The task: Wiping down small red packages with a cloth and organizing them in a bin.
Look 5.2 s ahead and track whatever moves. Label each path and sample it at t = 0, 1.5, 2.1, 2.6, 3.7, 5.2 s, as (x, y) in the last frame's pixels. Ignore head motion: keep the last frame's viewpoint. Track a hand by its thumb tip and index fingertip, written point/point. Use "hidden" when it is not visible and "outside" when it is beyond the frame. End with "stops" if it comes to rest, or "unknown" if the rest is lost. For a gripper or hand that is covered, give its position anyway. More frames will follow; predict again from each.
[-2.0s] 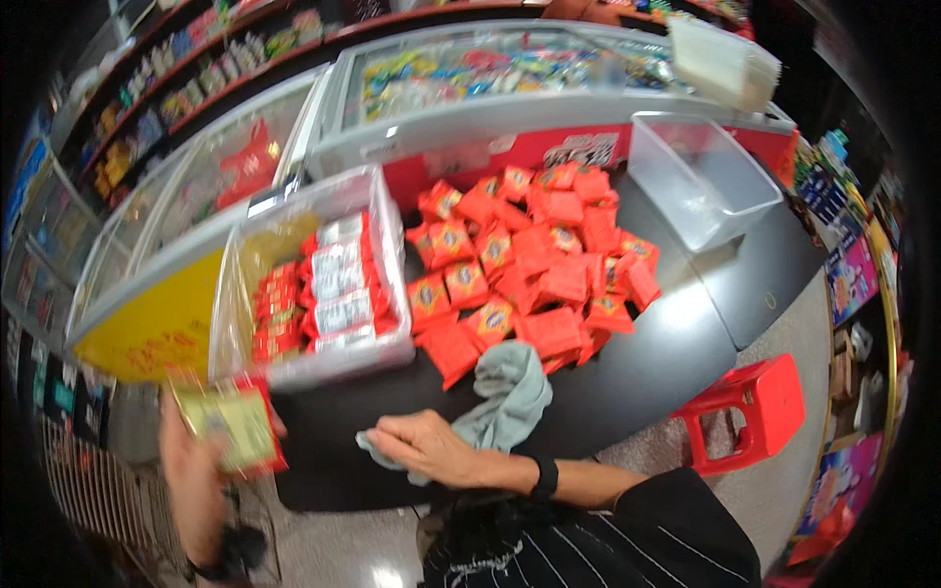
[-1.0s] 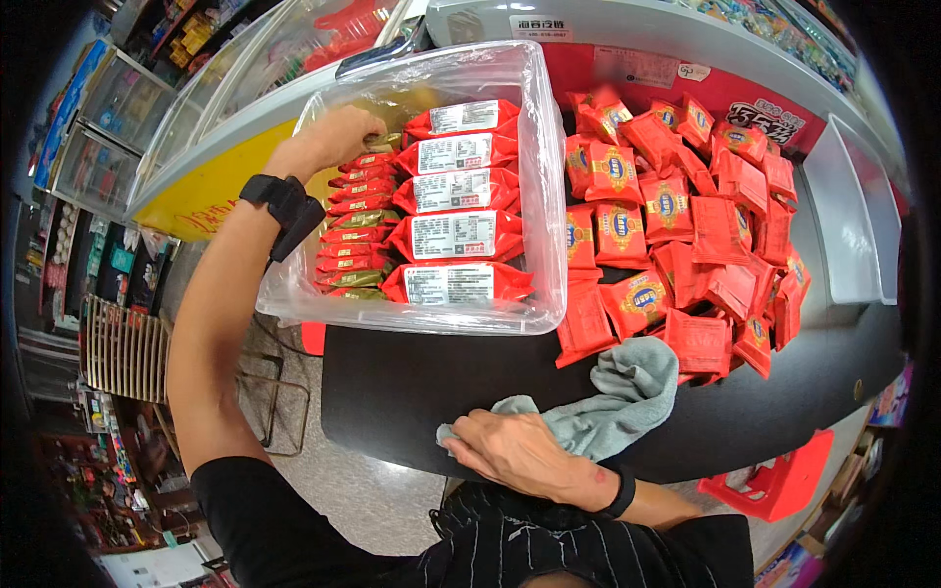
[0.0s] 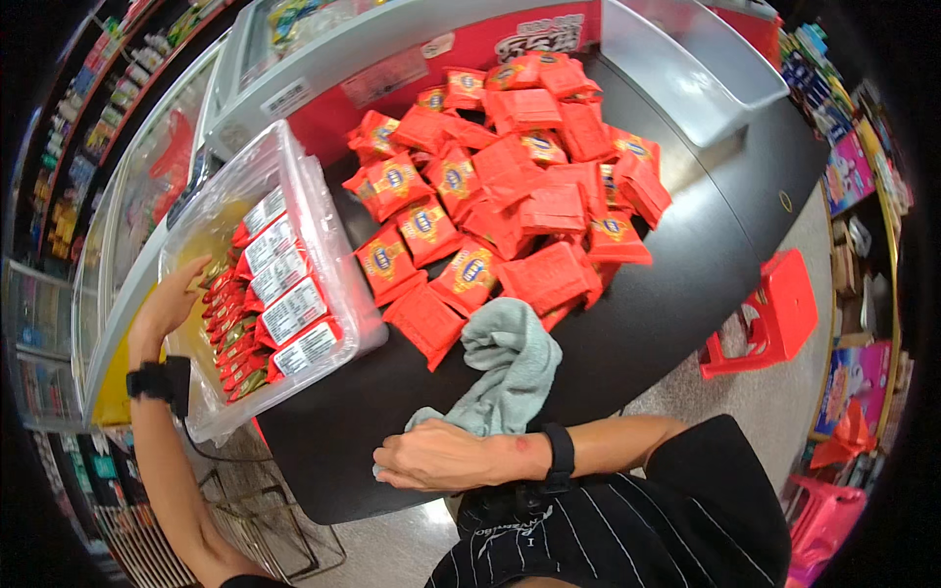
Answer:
gray-green cloth: (503, 370) (473, 378) (471, 378) (475, 383) (473, 392) (486, 394)
gold and red package: (216, 272) hidden hidden hidden hidden (203, 288)
small red package: (594, 276) (594, 276) (594, 276) (594, 276) (584, 262) (350, 453)
small red package: (617, 240) (617, 240) (617, 240) (621, 239) (632, 224) (616, 263)
small red package: (643, 188) (640, 185) (661, 192) stops
left hand: (197, 292)/(208, 252) (489, 457)/(498, 405) (459, 439)/(478, 408) (446, 440)/(460, 429) (447, 443)/(459, 435) (341, 459)/(326, 436)
right hand: (382, 474)/(400, 459) (647, 203)/(656, 163) (628, 257)/(626, 208) (628, 264)/(631, 220) (587, 293)/(605, 246) outside

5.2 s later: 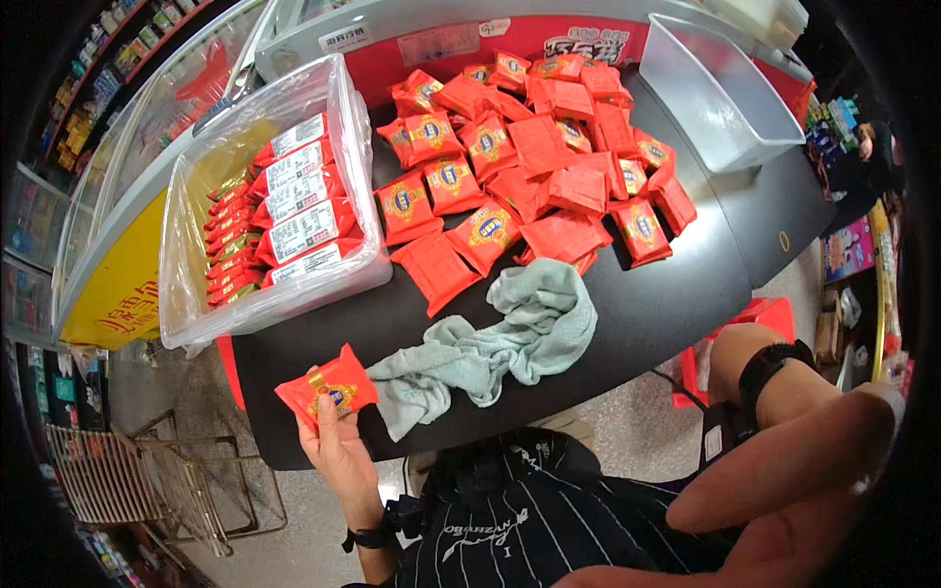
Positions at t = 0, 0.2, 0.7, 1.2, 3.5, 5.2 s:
small red package: (328, 391) (324, 396) (357, 387) (353, 384) (350, 373) (343, 392)
left hand: (318, 395)/(306, 369) (325, 396)/(306, 372) (362, 393)/(340, 369) (362, 386)/(342, 361) (358, 378)/(339, 353) (368, 389)/(328, 365)

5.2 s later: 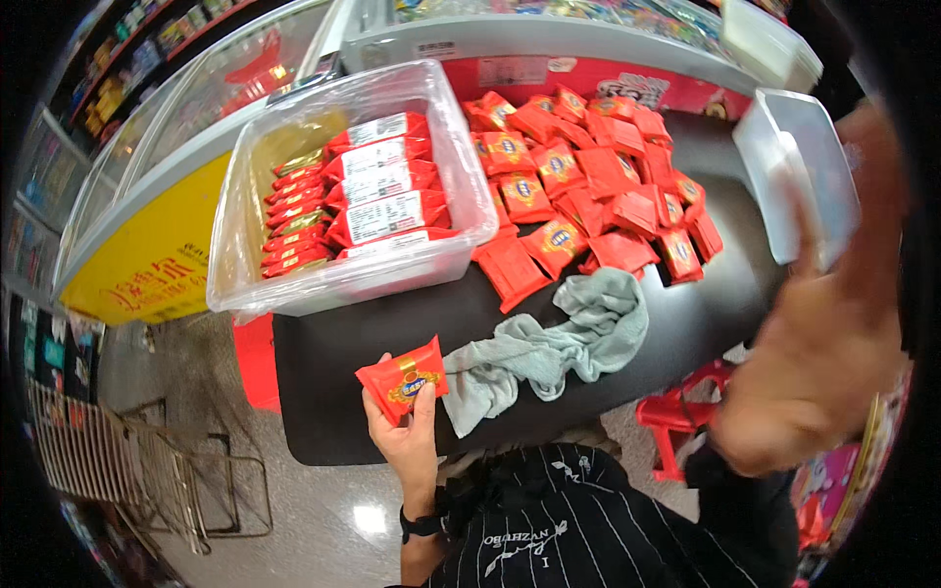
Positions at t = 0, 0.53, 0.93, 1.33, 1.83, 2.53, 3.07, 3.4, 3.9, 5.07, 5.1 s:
gray-green cloth: (556, 341) (598, 327) (572, 342) (584, 336) (585, 338) (586, 338) (590, 332) (574, 347) (573, 345) (576, 356) (575, 355)
small red package: (404, 379) (397, 370) (452, 354) (454, 379) (459, 377) (482, 392) (465, 389) (422, 362) (432, 403) (297, 162) (298, 163)
left hand: (433, 377)/(391, 350) (363, 381)/(364, 347) (442, 389)/(437, 357) (430, 380)/(440, 352) (463, 385)/(438, 351) (492, 391)/(474, 364) (451, 395)/(424, 353) (432, 383)/(393, 354) (453, 404)/(430, 370) (281, 152)/(289, 145) (283, 155)/(291, 148)
right hand: (744, 397)/(858, 274) (498, 359)/(480, 336) (445, 403)/(419, 375) (468, 352)/(453, 318) (481, 349)/(486, 332) (473, 370)/(449, 342) (490, 335)/(468, 323) (452, 402)/(432, 348) (465, 379)/(445, 337) (472, 409)/(447, 364) (473, 409)/(447, 364)

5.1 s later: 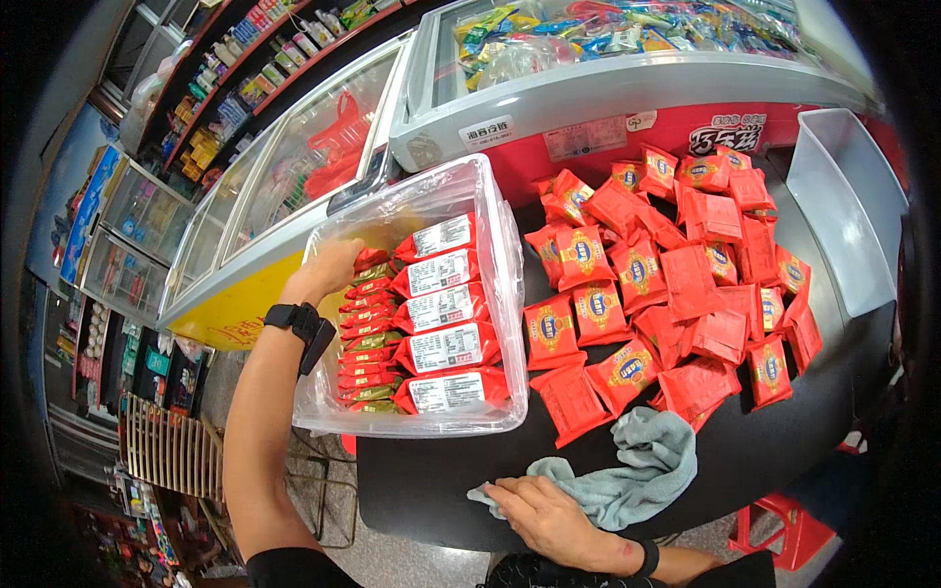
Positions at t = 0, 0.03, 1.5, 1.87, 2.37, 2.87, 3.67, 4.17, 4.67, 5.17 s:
gray-green cloth: (625, 473) (625, 472) (633, 471) (642, 464) (642, 471) (617, 486) (626, 475) (631, 479) (606, 499) (608, 495)
small red package: (570, 401) (570, 401) (570, 401) (570, 401) (583, 404) (491, 480) (520, 450) (503, 470) (444, 522) (449, 516)
left hand: (348, 258)/(355, 249) (351, 260)/(358, 251) (434, 525)/(479, 491) (561, 455)/(579, 408) (574, 427)/(585, 379) (472, 482)/(495, 437) (473, 481)/(515, 456) (508, 488)/(506, 461) (465, 528)/(472, 497) (455, 509)/(470, 485)
right hand: (511, 517)/(489, 483) (512, 517)/(490, 482) (512, 501)/(505, 487) (587, 503)/(583, 496) (635, 489)/(624, 480) (616, 498)/(606, 488) (500, 491)/(497, 480) (519, 492)/(501, 481) (517, 507)/(485, 501) (472, 535)/(491, 504)

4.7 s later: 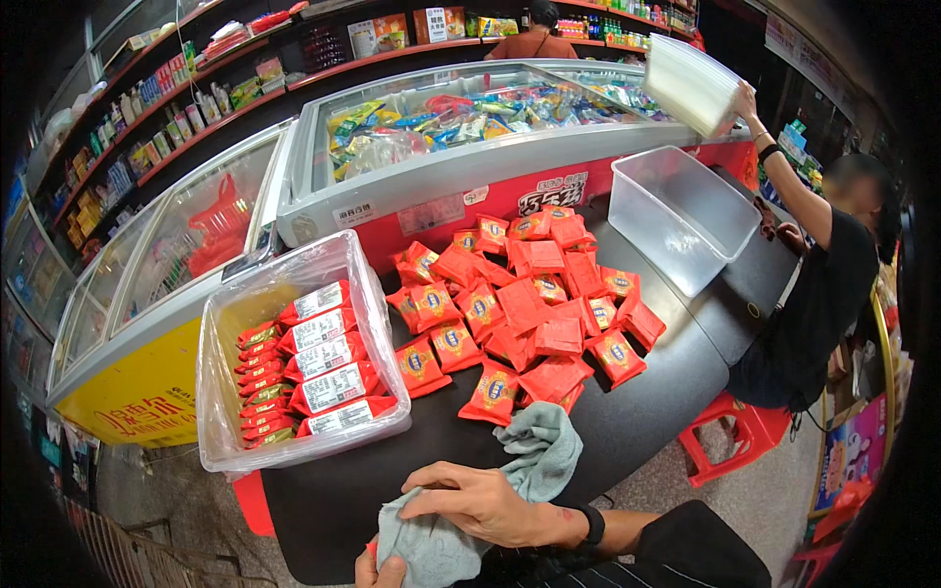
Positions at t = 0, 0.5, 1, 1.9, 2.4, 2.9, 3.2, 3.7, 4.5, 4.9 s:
gray-green cloth: (507, 478) (509, 481) (506, 479) (520, 468) (527, 461) (523, 463) (532, 459) stops
small red package: (373, 550) (376, 544) (378, 539) (408, 530) (426, 524) (411, 537) (404, 521) (399, 533) (226, 343) (261, 300)
left hand: (395, 552)/(390, 527) (378, 536)/(384, 514) (414, 542)/(388, 510) (443, 520)/(418, 496) (449, 530)/(434, 515) (418, 546)/(401, 522) (409, 526)/(382, 504) (405, 547)/(392, 514) (230, 362)/(218, 334) (249, 304)/(248, 287)
right hand: (433, 510)/(402, 503) (404, 547)/(409, 521) (414, 497)/(433, 500) (409, 541)/(381, 514) (419, 492)/(432, 488) (428, 554)/(389, 515) (422, 538)/(403, 518) (424, 530)/(413, 510) (424, 535)/(428, 519) (428, 534)/(433, 518)

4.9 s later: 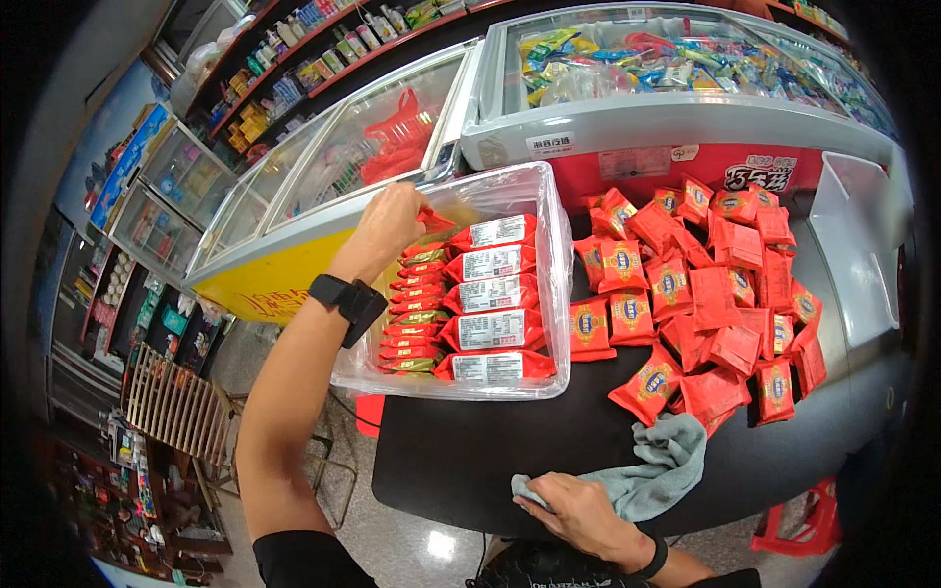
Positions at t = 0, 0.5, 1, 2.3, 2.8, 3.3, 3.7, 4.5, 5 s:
small red package: (432, 220) (438, 238) (435, 234) (422, 244) stops
small red package: (650, 384) (650, 384) (650, 384) (650, 384) (650, 384) (650, 384) (658, 363) (495, 465) (552, 445)
left hand: (418, 223)/(420, 206) (418, 228)/(420, 228) (417, 232)/(421, 225) (406, 238)/(425, 227) (412, 382)/(433, 350) (632, 421)/(645, 387) (645, 394)/(653, 347) (464, 465)/(495, 428) (502, 457)/(533, 429)
right hand: (517, 502)/(530, 489) (515, 503)/(527, 489) (516, 504)/(526, 488) (515, 501)/(526, 487) (516, 491)/(532, 475) (535, 511)/(532, 484) (548, 496)/(558, 467) (582, 475)/(578, 452) (512, 489)/(510, 453)

